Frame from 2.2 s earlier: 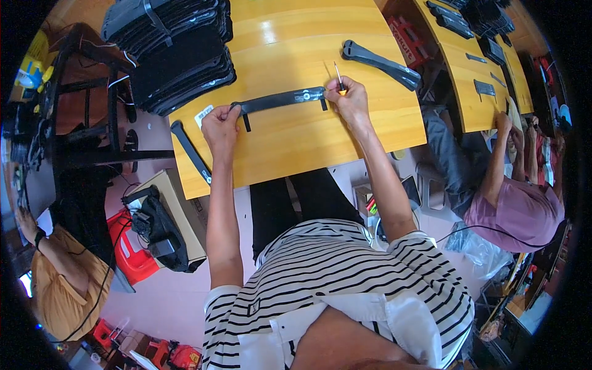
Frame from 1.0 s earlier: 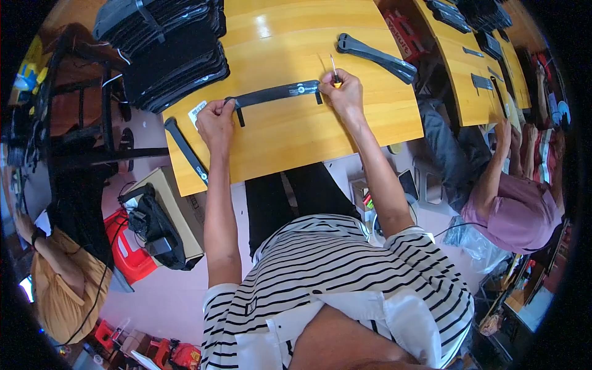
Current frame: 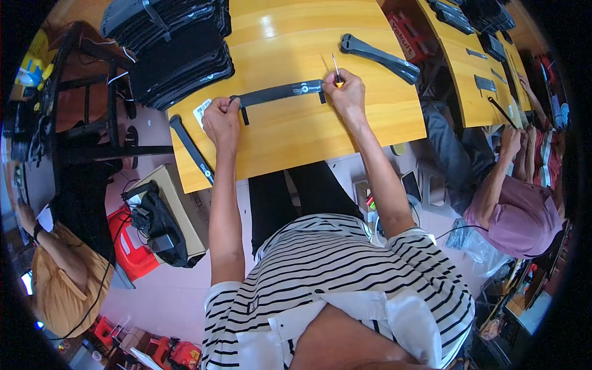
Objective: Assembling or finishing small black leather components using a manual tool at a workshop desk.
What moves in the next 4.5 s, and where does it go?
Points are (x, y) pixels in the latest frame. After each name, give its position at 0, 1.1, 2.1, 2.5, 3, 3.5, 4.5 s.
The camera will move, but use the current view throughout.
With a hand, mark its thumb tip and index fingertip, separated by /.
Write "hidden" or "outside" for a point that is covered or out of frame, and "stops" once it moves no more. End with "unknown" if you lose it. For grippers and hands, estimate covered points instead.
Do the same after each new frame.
small awl with yellow and black handle: (338, 78) (343, 77) (290, 210) (277, 209) (257, 207) (261, 205) (275, 214)
thin stack of black logo strips: (191, 148) (191, 148) (226, 165) (191, 180) (176, 188) (175, 198) (216, 233)
left hand: (236, 100)/(230, 105) (212, 108)/(211, 111) (246, 178)/(247, 177) (213, 190)/(219, 184) (209, 195)/(206, 186) (220, 199)/(212, 185) (241, 202)/(225, 194)
right hand: (324, 85)/(328, 82) (331, 84)/(333, 86) (265, 196)/(261, 184) (281, 190)/(262, 184) (268, 208)/(242, 191) (268, 208)/(241, 186) (263, 204)/(241, 181)

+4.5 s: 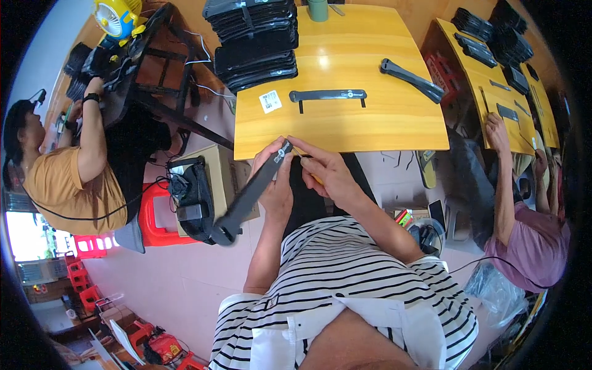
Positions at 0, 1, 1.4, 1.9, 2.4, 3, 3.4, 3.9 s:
small awl with yellow and black handle: (313, 173) (307, 157) (311, 171) (315, 165) (326, 164) (337, 163) (345, 162) (404, 91)
thin stack of black logo strips: (254, 189) (233, 146) (266, 139) (272, 136) (273, 140) (296, 147) (303, 142) (348, 167)
black leather strip with logo: hidden hidden hidden hidden hidden (310, 156) (325, 163) (380, 104)
left hand: (288, 154)/(278, 143) (277, 148)/(276, 139) (276, 148)/(288, 148) (294, 158)/(299, 143) (300, 167)/(302, 147) (310, 175)/(316, 169) (313, 161)/(319, 164) (336, 198)/(336, 205)
right hand: (305, 160)/(292, 139) (311, 159)/(299, 146) (320, 170)/(295, 156) (318, 166)/(300, 155) (323, 171)/(306, 158) (330, 157)/(318, 144) (326, 166)/(326, 143) (394, 68)/(394, 70)

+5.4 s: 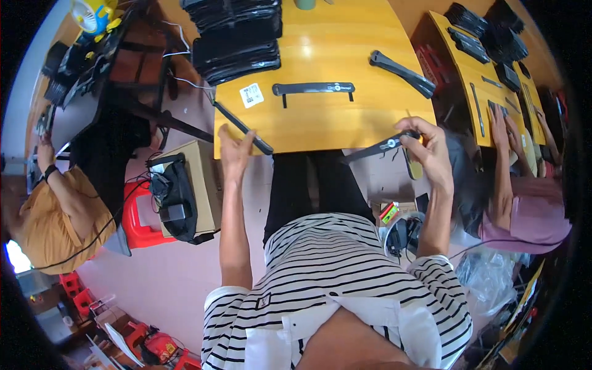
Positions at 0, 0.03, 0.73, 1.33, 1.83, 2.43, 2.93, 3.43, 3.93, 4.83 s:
small awl with yellow and black handle: (417, 133) (416, 136) (380, 141) (389, 132) (368, 94) stops
black leather strip with logo: (377, 148) (375, 152) (334, 167) (339, 147) (317, 101) (316, 93) stops
left hand: (254, 134)/(230, 126) (248, 134)/(225, 127) (322, 164)/(324, 150) (310, 157)/(307, 160) (279, 102)/(279, 105) (280, 95)/(276, 97) stops
right hand: (404, 139)/(400, 130) (402, 142)/(397, 131) (369, 152)/(363, 144) (377, 140)/(374, 132) (354, 99)/(358, 100) (353, 94)/(355, 94) stops

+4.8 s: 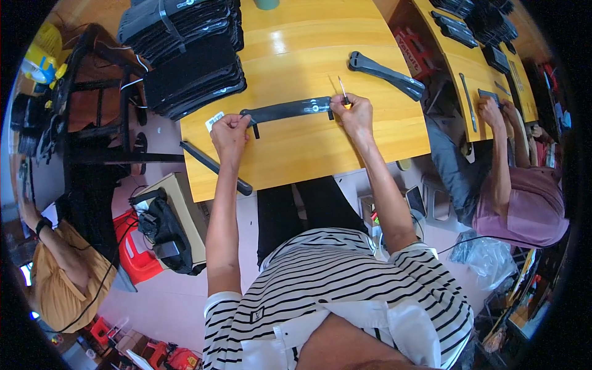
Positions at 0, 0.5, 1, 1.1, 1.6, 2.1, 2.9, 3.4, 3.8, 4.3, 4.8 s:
small awl with yellow and black handle: (345, 99) (346, 100) (344, 99) (345, 99) (345, 100) (343, 97) (327, 112) (318, 140) (308, 170) (292, 215) (259, 230)
thin stack of black logo strips: (214, 166) (214, 166) (214, 166) (214, 166) (214, 166) (214, 166) (214, 166) (214, 166) (220, 171) (206, 204) (184, 219)
left hand: (248, 116)/(245, 121) (247, 116)/(244, 123) (247, 116)/(244, 122) (247, 115)/(244, 122) (249, 116)/(243, 122) (244, 114)/(240, 119) (310, 133)/(295, 103) (199, 181)/(199, 176) (228, 206)/(237, 199) (218, 211)/(230, 201) (204, 221)/(209, 205)
right hand: (332, 104)/(333, 103) (333, 105)/(335, 102) (333, 104)/(335, 102) (334, 104)/(336, 103) (335, 103)/(335, 103) (335, 103)/(335, 102) (327, 115)/(324, 101) (281, 162)/(283, 146) (253, 189)/(254, 179) (281, 204)/(265, 197) (267, 230)/(241, 215)

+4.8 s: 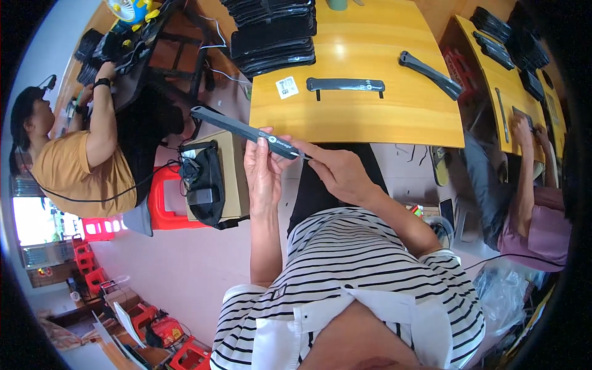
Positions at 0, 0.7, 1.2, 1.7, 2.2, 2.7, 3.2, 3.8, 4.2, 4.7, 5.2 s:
small awl with yellow and black handle: (308, 158) (306, 154) (306, 152) (321, 159) (322, 148) (322, 150) (324, 150) (349, 169) (346, 150) (354, 143) (385, 93)
thin stack of black logo strips: (245, 132) (231, 144) (252, 177) (243, 161) (250, 126) (254, 128) (282, 123) (284, 124) (293, 125) (328, 143) (352, 152)
black leather strip with logo: hidden hidden hidden hidden hidden hidden hidden hidden hidden (339, 154) (365, 115)
left hand: (262, 138)/(270, 129) (283, 144)/(269, 132) (290, 145)/(281, 134) (292, 142)/(283, 131) (288, 136)/(290, 129) (290, 138)/(292, 128) (297, 137)/(308, 130) (312, 153)/(316, 133) (315, 150)/(320, 137) (340, 184)/(346, 168) (349, 165)/(353, 178)
right hand: (315, 162)/(297, 139) (314, 161)/(297, 136) (309, 153)/(295, 130) (313, 147)/(299, 131) (329, 149)/(314, 129) (327, 153)/(307, 138) (328, 156)/(312, 144) (334, 155)/(316, 146) (330, 158)/(327, 146) (345, 141)/(347, 138) (373, 89)/(373, 91)

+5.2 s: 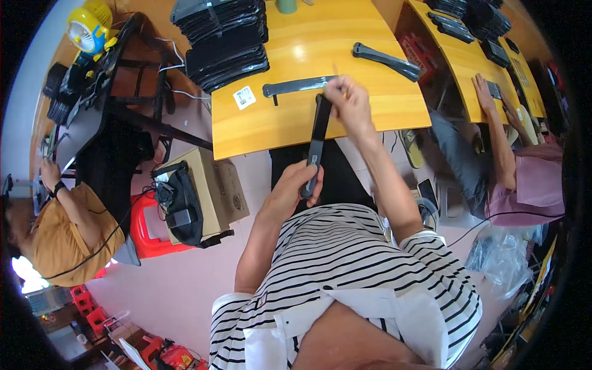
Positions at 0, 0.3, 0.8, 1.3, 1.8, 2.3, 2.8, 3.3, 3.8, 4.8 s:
small awl with yellow and black handle: (340, 88) (429, 17) (426, 52) (416, 104) (374, 126) (365, 96) (351, 83) stops
thin stack of black logo strips: (315, 151) (328, 190) (243, 124) (241, 123) (236, 116) stops
black leather strip with logo: (323, 113) (386, 39) (395, 96) (384, 105) (327, 149) (310, 111) (307, 94) stops
left hand: (313, 164)/(319, 177) (306, 217)/(306, 231) (248, 141)/(246, 134) (246, 134)/(231, 127) (313, 166)/(314, 162) (273, 117)/(275, 119) (270, 98)/(268, 99) stops
right hand: (327, 85)/(328, 88) (411, 14)/(412, 16) (414, 58)/(415, 58) (394, 108)/(394, 107) (365, 141)/(355, 130) (352, 103)/(355, 107) (342, 87)/(345, 91) stops

